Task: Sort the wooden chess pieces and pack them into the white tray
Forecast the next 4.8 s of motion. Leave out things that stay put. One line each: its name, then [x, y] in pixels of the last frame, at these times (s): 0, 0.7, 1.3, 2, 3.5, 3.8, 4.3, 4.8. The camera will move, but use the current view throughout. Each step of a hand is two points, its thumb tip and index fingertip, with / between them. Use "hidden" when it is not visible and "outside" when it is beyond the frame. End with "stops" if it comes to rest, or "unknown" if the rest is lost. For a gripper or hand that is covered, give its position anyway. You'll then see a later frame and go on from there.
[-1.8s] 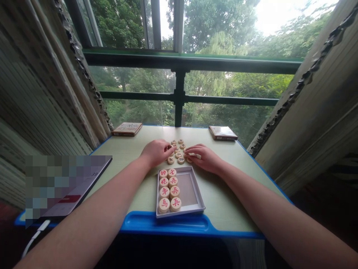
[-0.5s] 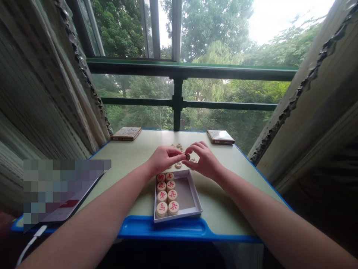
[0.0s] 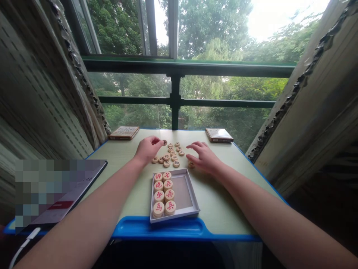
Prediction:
left hand: [166, 142]/[163, 145] [169, 144]/[172, 145] [172, 152]/[175, 154] [168, 149]/[174, 152] [164, 149]/[165, 146] [165, 148]/[165, 144] [166, 153]/[165, 151] [159, 151]/[158, 150]
right hand: [186, 154]/[185, 147] [179, 157]/[173, 153] [185, 159]/[179, 157] [184, 161]/[183, 159] [182, 159]/[178, 159] [183, 161]/[179, 158] [183, 161]/[179, 158] [187, 157]/[184, 151]

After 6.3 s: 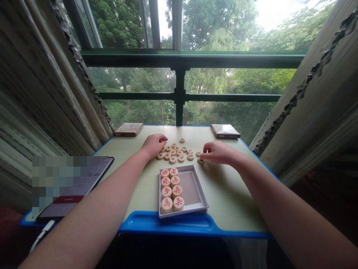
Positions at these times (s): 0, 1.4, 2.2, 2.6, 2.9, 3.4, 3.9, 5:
round wooden chess piece: [201, 160] [190, 177] [191, 173] [192, 174] [199, 154] hidden hidden hidden
left hand: [166, 142]/[168, 141] [169, 141]/[167, 140] [168, 138]/[169, 138] [167, 139]/[168, 140] [165, 142]/[165, 143] [162, 140]/[163, 141] [164, 149]/[161, 148] [173, 155]/[174, 151]
right hand: [201, 155]/[204, 156] [194, 181]/[188, 175] [194, 177]/[190, 171] [194, 178]/[190, 173] [197, 155]/[197, 151] [201, 147]/[202, 148] [203, 145]/[202, 145] [188, 157]/[182, 152]

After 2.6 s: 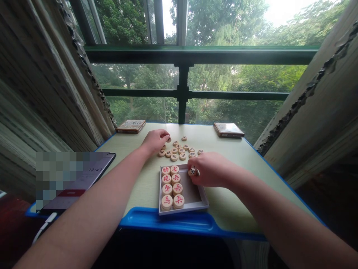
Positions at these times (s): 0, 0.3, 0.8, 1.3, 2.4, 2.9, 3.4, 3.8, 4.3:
round wooden chess piece: [193, 172] [202, 152] hidden hidden hidden hidden hidden hidden hidden
left hand: [169, 136]/[170, 137] [167, 140]/[167, 141] [164, 138]/[165, 138] [166, 147]/[163, 146] [175, 153]/[176, 149] [178, 157]/[179, 150] [176, 150]/[176, 149] [176, 150]/[176, 146] [171, 143]/[173, 143]
right hand: [195, 177]/[191, 171] [199, 153]/[199, 149] [204, 145]/[204, 146] [205, 144]/[204, 143] [190, 155]/[184, 150] [186, 159]/[182, 154] [191, 160]/[186, 156] [193, 156]/[189, 155] [192, 155]/[188, 155]

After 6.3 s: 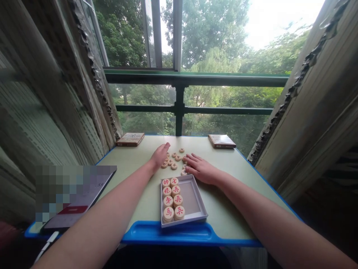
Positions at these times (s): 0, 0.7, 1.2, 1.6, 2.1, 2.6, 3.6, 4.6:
right hand: [184, 168]/[182, 158] [184, 166]/[179, 160] [183, 166]/[179, 160] [183, 164]/[179, 160] [183, 165]/[179, 160] [183, 167]/[178, 158] [181, 154]/[178, 149] [181, 157]/[179, 152]

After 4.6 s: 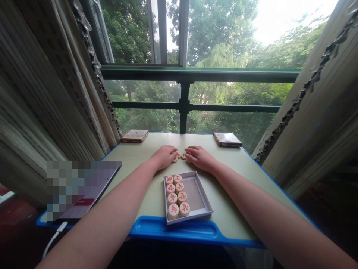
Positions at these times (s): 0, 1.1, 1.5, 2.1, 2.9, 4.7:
left hand: [177, 152]/[178, 151] [171, 149]/[175, 145] [166, 151]/[172, 147] [166, 153]/[174, 148] [164, 163]/[176, 146] [163, 153]/[170, 146]
right hand: [186, 155]/[184, 150] [199, 151]/[197, 152] [198, 153]/[196, 153] [200, 152]/[195, 152] [199, 158]/[194, 154] [193, 154]/[187, 152]

